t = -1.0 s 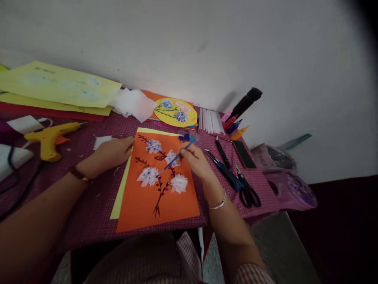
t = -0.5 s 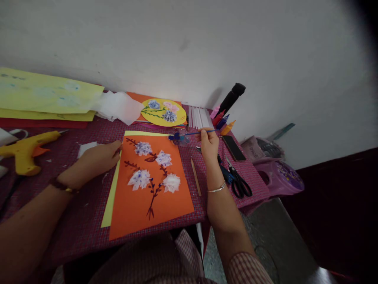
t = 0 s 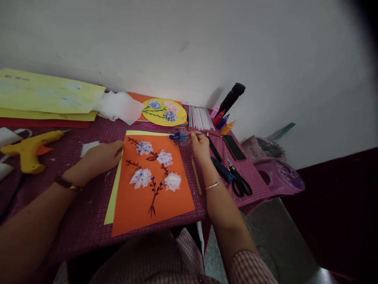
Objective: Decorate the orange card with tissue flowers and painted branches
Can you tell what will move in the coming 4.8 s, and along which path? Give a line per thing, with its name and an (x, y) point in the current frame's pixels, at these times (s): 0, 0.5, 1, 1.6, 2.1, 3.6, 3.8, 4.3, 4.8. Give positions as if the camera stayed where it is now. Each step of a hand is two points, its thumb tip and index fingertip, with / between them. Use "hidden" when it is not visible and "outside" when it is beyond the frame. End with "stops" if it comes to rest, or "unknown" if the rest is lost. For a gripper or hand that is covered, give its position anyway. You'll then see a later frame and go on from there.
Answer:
blue paintbrush: (189, 135) (177, 144) (167, 152) (168, 152) (153, 166) (162, 161) (163, 162) (161, 161) (166, 157)
right hand: (192, 132)/(189, 134) (187, 132)/(184, 139) (171, 143)/(170, 151) (168, 146)/(167, 152) (157, 159)/(155, 165) (167, 151)/(166, 157) (162, 155)/(164, 162) (160, 156)/(162, 162) (167, 150)/(166, 156)

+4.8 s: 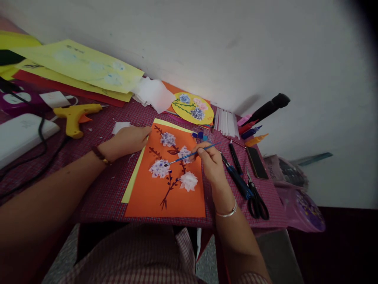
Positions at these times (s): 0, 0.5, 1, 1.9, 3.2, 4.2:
blue paintbrush: (191, 155) (184, 157) (193, 152) (215, 136) (213, 155) (207, 153)
right hand: (195, 147)/(191, 153) (188, 151)/(186, 157) (196, 146)/(192, 152) (221, 134)/(213, 136) (214, 143)/(209, 153) (208, 143)/(203, 153)

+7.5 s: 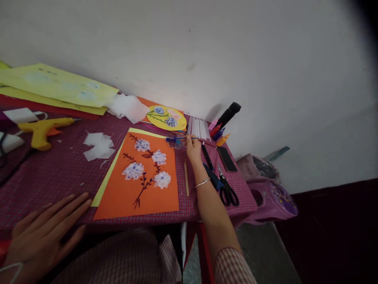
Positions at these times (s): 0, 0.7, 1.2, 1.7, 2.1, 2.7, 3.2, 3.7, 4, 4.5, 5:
blue paintbrush: (183, 138) (182, 165) (177, 163) (179, 161) (179, 162) (182, 159) (180, 160) (180, 161) (179, 158) (183, 157) (187, 154)
right hand: (186, 135)/(184, 138) (188, 153)/(183, 160) (182, 155)/(180, 160) (184, 152)/(181, 156) (183, 155)/(181, 158) (187, 149)/(184, 153) (181, 153)/(181, 157) (182, 151)/(181, 156) (183, 148)/(182, 153) (184, 147)/(183, 152) (191, 142)/(188, 150)

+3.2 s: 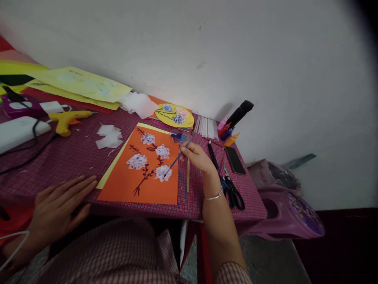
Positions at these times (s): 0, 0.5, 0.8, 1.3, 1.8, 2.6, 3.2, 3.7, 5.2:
blue paintbrush: (180, 154) (181, 155) (180, 152) (184, 151) (189, 149) (183, 153) (182, 154) (182, 152) (176, 156)
right hand: (182, 146)/(182, 151) (183, 145)/(182, 150) (184, 142)/(184, 147) (185, 140)/(185, 147) (193, 136)/(190, 145) (187, 139)/(186, 148) (187, 139)/(185, 147) (185, 141)/(184, 148) (180, 147)/(180, 151)

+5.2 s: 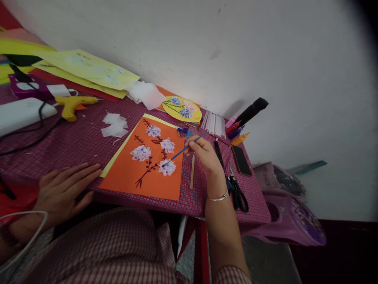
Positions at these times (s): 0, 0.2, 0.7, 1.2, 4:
blue paintbrush: (182, 151) (180, 152) (189, 147) (193, 145) (187, 146)
right hand: (188, 141)/(186, 146) (183, 145)/(184, 150) (193, 137)/(193, 142) (199, 134)/(197, 140) (195, 133)/(191, 142)

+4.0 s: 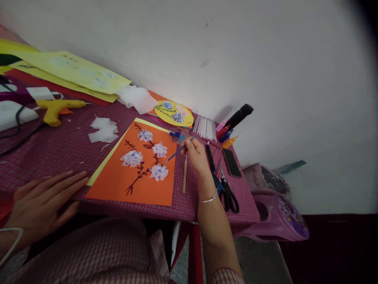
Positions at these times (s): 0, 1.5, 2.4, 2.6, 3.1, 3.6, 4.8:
blue paintbrush: (180, 151) (179, 157) (177, 158) (183, 152) (186, 152) (184, 154) (188, 147)
left hand: (83, 201)/(87, 177) (82, 198)/(85, 178) (83, 199)/(85, 178) (82, 200)/(86, 178) (81, 198)/(86, 178) (82, 198)/(86, 178) (113, 124)/(121, 131)
right hand: (187, 138)/(183, 146) (186, 140)/(184, 149) (184, 141)/(183, 149) (191, 137)/(188, 145) (194, 137)/(190, 145) (192, 138)/(188, 146) (201, 135)/(198, 142)

